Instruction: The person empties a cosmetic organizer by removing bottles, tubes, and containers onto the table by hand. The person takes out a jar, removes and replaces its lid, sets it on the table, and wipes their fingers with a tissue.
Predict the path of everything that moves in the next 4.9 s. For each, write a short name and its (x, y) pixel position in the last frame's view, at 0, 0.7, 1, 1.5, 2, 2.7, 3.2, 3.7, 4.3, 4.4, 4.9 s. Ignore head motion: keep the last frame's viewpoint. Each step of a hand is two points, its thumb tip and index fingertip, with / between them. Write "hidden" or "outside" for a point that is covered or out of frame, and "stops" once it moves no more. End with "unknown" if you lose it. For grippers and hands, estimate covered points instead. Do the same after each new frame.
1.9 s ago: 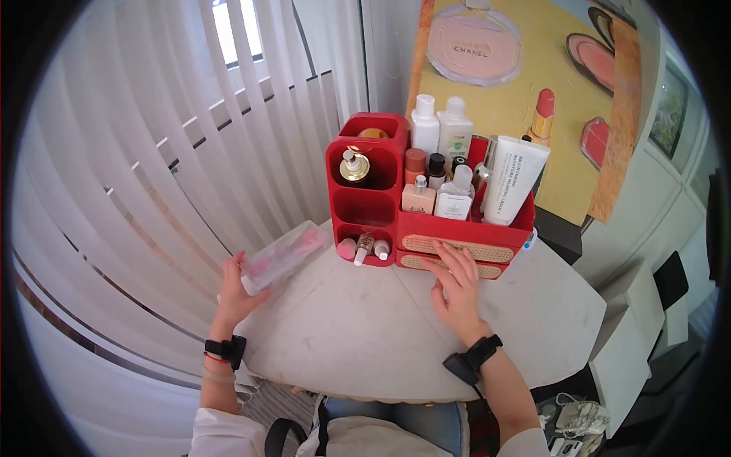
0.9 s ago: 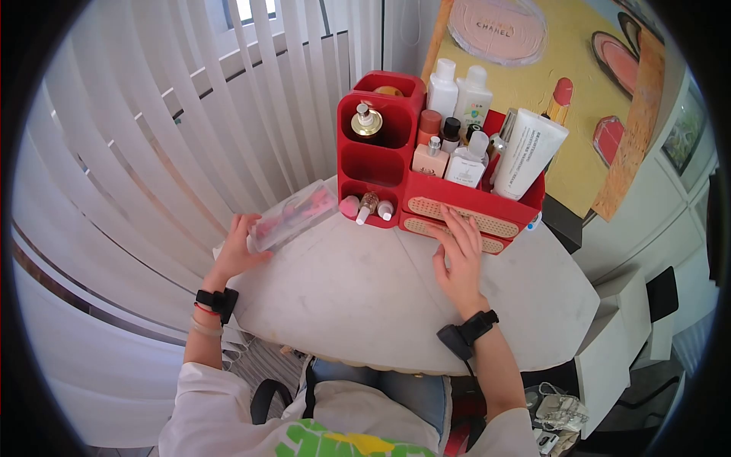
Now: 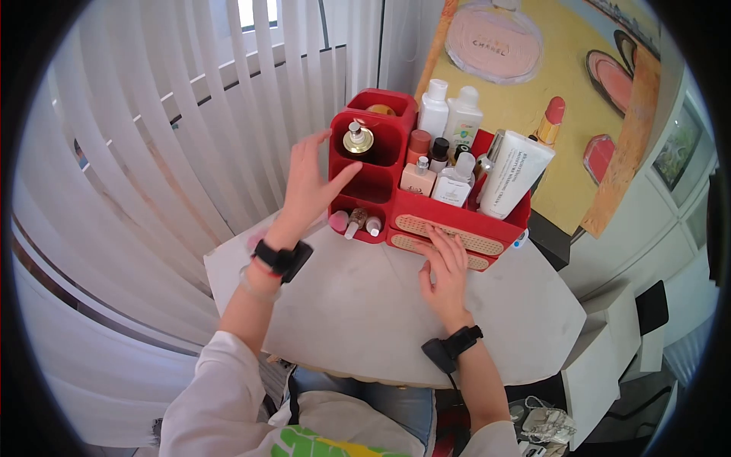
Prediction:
dark pump bottle with gold collar: (358, 142) (347, 132) (307, 137) (314, 214) (304, 177) stops
left hand: (352, 169)/(328, 131) (353, 142)/(332, 123) (309, 134)/(286, 112) (309, 213)/(299, 191) (306, 172)/(291, 157) (323, 193)/(301, 166) (354, 230)/(354, 218) (362, 217)/(368, 214) (368, 231)/(375, 221) (367, 230)/(374, 221) (368, 227)/(379, 225)
right hand: (431, 266)/(422, 246) (430, 266)/(419, 247) (430, 266)/(418, 249) (429, 266)/(417, 251) (428, 266)/(416, 252) (427, 266)/(415, 253) (427, 267)/(416, 253) (426, 267)/(416, 256) stops

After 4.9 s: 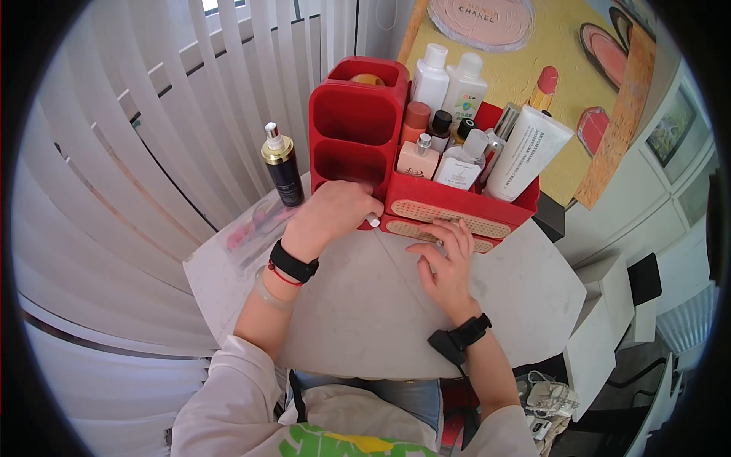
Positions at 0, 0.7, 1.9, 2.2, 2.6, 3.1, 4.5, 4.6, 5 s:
small bottle with pink cap: hidden hidden (330, 212) (332, 214) (332, 205) (286, 241) stops
small clear bottle with white cap: hidden (341, 211) (301, 226) stops
small white dropper bottle: (371, 218) (364, 202) (318, 222) stops
white cream tube: (528, 153) (528, 153) (528, 153) (528, 153) (528, 153) (528, 153) (528, 157) (527, 157) (608, 229)
left hand: (359, 216)/(372, 213) (354, 196)/(352, 186) (302, 220)/(299, 204) (333, 218)/(326, 207) (329, 215)/(325, 204) (283, 238)/(276, 232) (405, 260)/(404, 274) (405, 263)/(404, 275) (407, 266)/(406, 276)

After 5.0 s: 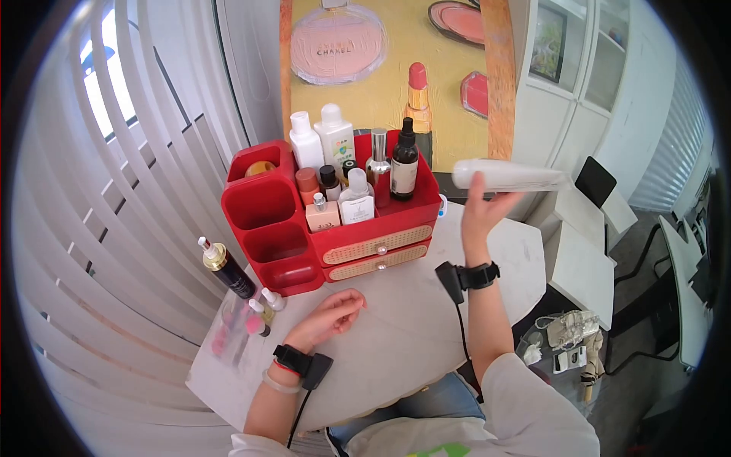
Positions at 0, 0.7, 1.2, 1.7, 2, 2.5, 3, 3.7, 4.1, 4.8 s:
white cream tube: (507, 176) (468, 194) stops
clear flat bottle with white label: (355, 199) (355, 199) (355, 199) (355, 201) (388, 186) (492, 215) (487, 219) stops
pink square perfume bottle: (322, 214) (322, 214) (322, 214) (322, 214) (322, 214) (322, 214) (322, 214) (438, 182) (483, 238) (467, 237)
right hand: (469, 174)/(509, 170) (452, 210)/(476, 206) (467, 198)/(485, 186) (340, 219)/(365, 183) (378, 196)/(401, 173) (482, 214)/(502, 209) (434, 218)/(451, 204) (450, 203)/(467, 184) (492, 237)/(501, 231) (473, 226)/(488, 209)

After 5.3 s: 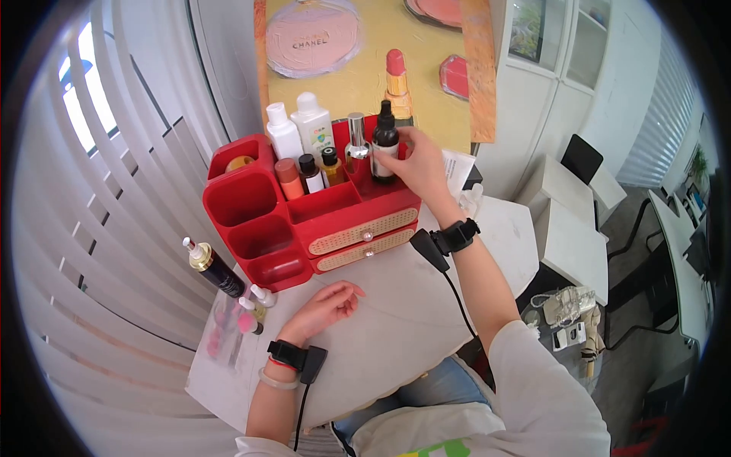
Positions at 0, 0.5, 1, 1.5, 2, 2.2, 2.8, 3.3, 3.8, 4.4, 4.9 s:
dark spray bottle with white label: (385, 145) (495, 211) stops
glass bottle with silver cap: (356, 150) (356, 150) (356, 150) (358, 151) (539, 202) (522, 228) (513, 231) stops
white bottle with green label: (313, 126) (313, 126) (313, 126) (313, 126) (313, 126) (313, 126) (313, 126) (313, 125) (389, 81) (522, 245) (490, 234)
right hand: (382, 153)/(401, 130) (490, 216)/(509, 210) (490, 225)/(514, 215) (356, 169)/(373, 144) (520, 204)/(543, 202) (510, 233)/(527, 229) (506, 221)/(534, 208) (307, 133)/(325, 97) (378, 83)/(403, 56) (515, 248)/(534, 227) (486, 234)/(528, 202)

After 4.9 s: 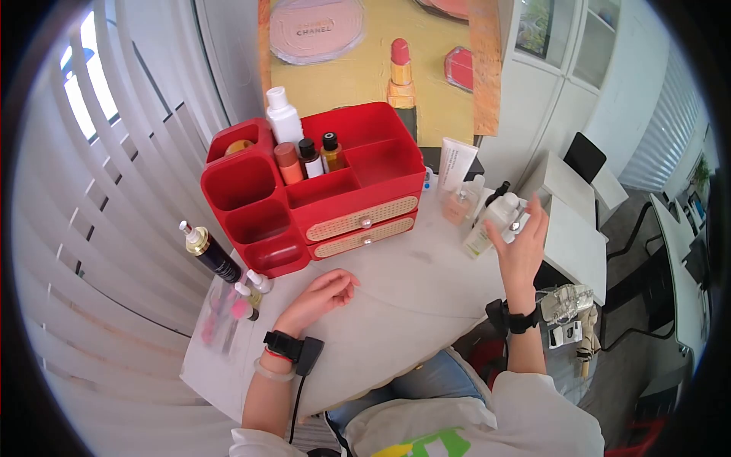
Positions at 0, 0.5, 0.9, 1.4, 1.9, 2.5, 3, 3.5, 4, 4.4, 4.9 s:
plain white bottle: (283, 119) (283, 119) (282, 118) (290, 111) (467, 182) (517, 252) stops
small black-capped bottle with white label: (311, 159) (311, 159) (311, 159) (311, 159) (311, 159) (311, 159) (311, 159) (311, 159) (311, 159) (310, 159) (408, 105)
small amber bottle with black cap: (332, 153) (332, 153) (332, 153) (332, 153) (332, 153) (332, 153) (332, 153) (332, 153) (332, 150) (330, 150) (432, 121)
right hand: (486, 225)/(530, 195) (291, 132)/(304, 86) (275, 144)/(274, 121) (277, 126)/(279, 98) (443, 200)/(464, 140) (504, 251)/(529, 230) (500, 236)/(520, 221) (379, 219)/(385, 197) (322, 176)/(332, 146) (314, 179)/(317, 161) (398, 119)/(424, 100)

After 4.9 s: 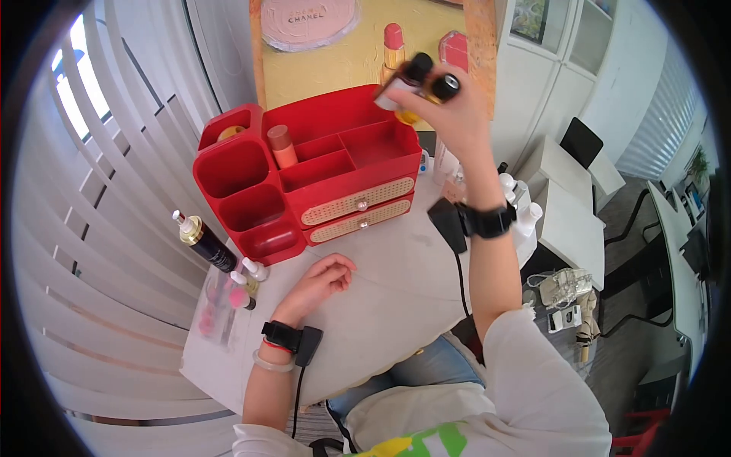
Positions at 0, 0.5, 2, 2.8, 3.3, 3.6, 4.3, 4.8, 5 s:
small black-capped bottle with white label: (402, 83) (428, 163) (422, 171) stops
small amber bottle with black cap: (427, 99) (441, 174) (425, 190) stops
coral pink bottle: (282, 146) (282, 146) (282, 144) (442, 202) stops
left hand: (342, 270)/(353, 269) (340, 277)/(352, 270) (341, 275)/(352, 270) (341, 276)/(352, 271) (341, 269)/(351, 267) (337, 259)/(345, 267) (331, 257)/(338, 267) stops
right hand: (392, 98)/(418, 79) (425, 166)/(439, 157) (279, 158)/(297, 136) (438, 204)/(448, 193) (396, 221)/(396, 216) (347, 256)/(352, 257) (342, 255)/(353, 271) stops

